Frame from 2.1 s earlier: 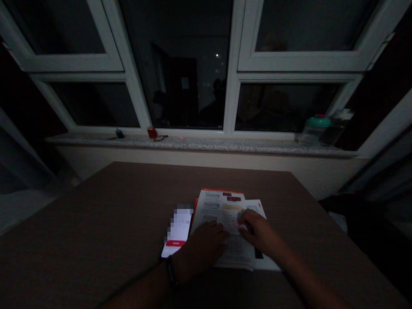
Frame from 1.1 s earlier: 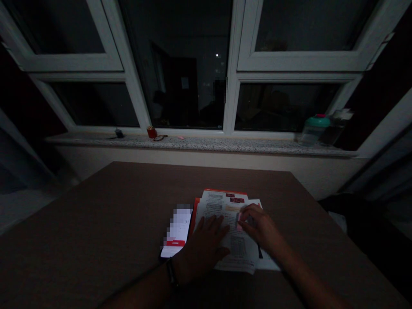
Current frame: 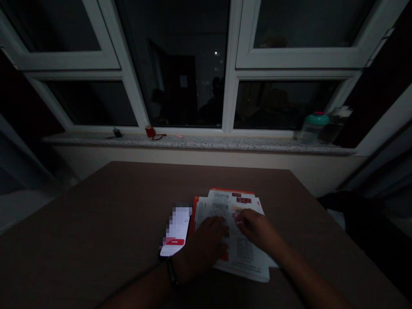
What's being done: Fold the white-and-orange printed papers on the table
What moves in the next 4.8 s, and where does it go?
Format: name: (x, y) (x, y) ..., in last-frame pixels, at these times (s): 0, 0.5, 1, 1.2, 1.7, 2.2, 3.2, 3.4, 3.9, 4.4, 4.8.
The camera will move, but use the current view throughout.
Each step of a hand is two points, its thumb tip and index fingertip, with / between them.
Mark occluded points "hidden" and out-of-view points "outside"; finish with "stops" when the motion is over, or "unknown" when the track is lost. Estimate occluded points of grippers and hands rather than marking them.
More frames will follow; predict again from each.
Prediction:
white-and-orange printed sheet: (232, 232) (231, 230) (229, 232) (229, 234) (227, 244) (230, 243) (224, 256) (223, 257) (224, 257) (223, 257) (227, 253)
small pink eraser: (238, 219) (235, 215) (233, 216) (236, 214) (243, 213) (244, 211) (245, 210) (246, 211) (247, 212) (247, 209) (247, 208)
left hand: (224, 246)/(231, 230) (219, 234)/(226, 226) (219, 233)/(224, 216) (219, 236)/(223, 218) (217, 231)/(222, 225) (219, 237)/(225, 224) (221, 239)/(226, 230) (220, 238)/(225, 230) (220, 238)/(226, 230) (219, 239)/(226, 230) (221, 241)/(227, 227)
right hand: (241, 223)/(238, 223) (238, 220)/(237, 220) (239, 223)/(238, 224) (240, 218)/(240, 221) (243, 214)/(243, 214) (245, 211)/(244, 210) (246, 212)/(244, 211) (247, 212)/(244, 212) (246, 214)/(246, 214) (246, 209)/(240, 211) (244, 215)/(243, 201)

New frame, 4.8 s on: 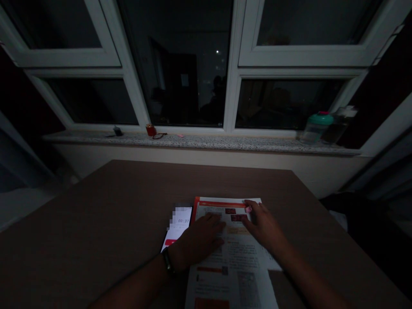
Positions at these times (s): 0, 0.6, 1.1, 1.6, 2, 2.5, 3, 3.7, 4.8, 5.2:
white-and-orange printed sheet: (227, 255) (228, 255) (231, 253) (238, 250) (243, 246) (234, 255) (230, 258) (243, 243) (247, 232) (247, 232)
small pink eraser: (248, 209) (248, 211) (248, 208) (245, 214) (240, 220) (245, 213) (247, 215) (244, 217) (244, 225) (243, 227)
left hand: (222, 243)/(228, 228) (221, 243)/(228, 227) (220, 244)/(227, 228) (226, 252)/(228, 226) (225, 248)/(228, 222) (224, 246)/(228, 227) (221, 241)/(227, 234) (227, 253)/(231, 224) (227, 257)/(233, 227) (227, 252)/(234, 227)
right hand: (245, 216)/(244, 202) (247, 217)/(243, 205) (247, 212)/(244, 200) (246, 218)/(238, 207) (244, 225)/(233, 213) (247, 218)/(239, 207) (247, 217)/(242, 207) (245, 218)/(238, 212) (247, 224)/(237, 221) (247, 227)/(238, 226)

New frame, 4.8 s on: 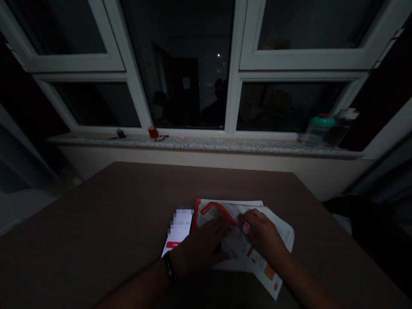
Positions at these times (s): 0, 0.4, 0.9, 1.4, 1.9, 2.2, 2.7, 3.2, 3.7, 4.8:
small pink eraser: (246, 227) (245, 230) (244, 226) (247, 230) (248, 231) (249, 232) (250, 233) (248, 231) (244, 234) (248, 238)
left hand: (228, 260)/(235, 230) (228, 255)/(236, 230) (229, 252)/(231, 236) (227, 252)/(229, 234) (224, 244)/(231, 234) (223, 243)/(232, 226) (223, 245)/(229, 223) (226, 251)/(231, 226) (229, 258)/(236, 231) (226, 249)/(230, 230)
right hand: (249, 227)/(238, 223) (249, 230)/(240, 229) (246, 230)/(238, 225) (246, 234)/(239, 230) (250, 234)/(242, 232) (250, 234)/(243, 233) (253, 236)/(243, 233) (248, 233)/(239, 227) (241, 238)/(234, 228) (247, 242)/(237, 233)

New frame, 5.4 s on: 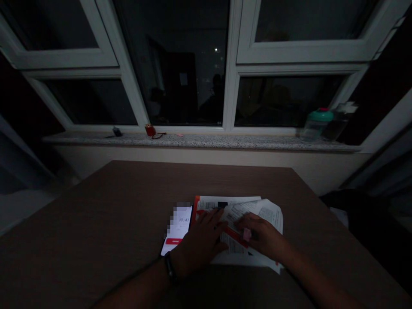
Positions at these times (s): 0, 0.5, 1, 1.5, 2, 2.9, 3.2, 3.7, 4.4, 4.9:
left hand: (225, 246)/(230, 225) (223, 243)/(230, 227) (222, 244)/(230, 227) (222, 243)/(230, 228) (222, 243)/(230, 228) (221, 244)/(229, 228) (222, 244)/(229, 228) (222, 244)/(228, 225) (217, 241)/(219, 219) (216, 242)/(217, 219)

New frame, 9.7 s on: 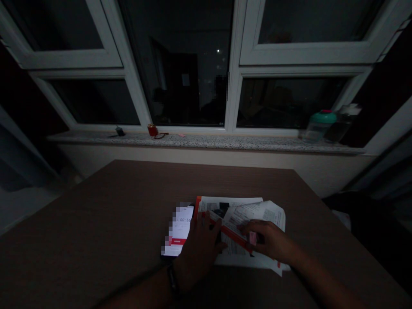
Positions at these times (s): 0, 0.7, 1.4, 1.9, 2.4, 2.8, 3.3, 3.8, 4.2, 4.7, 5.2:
left hand: (222, 243)/(222, 221) (220, 242)/(218, 219) (225, 246)/(219, 219) (224, 245)/(220, 220) (223, 243)/(220, 218) (226, 244)/(224, 220) (226, 243)/(225, 221) (227, 236)/(226, 221) (226, 231)/(228, 218) (228, 230)/(230, 220) (232, 232)/(234, 217)

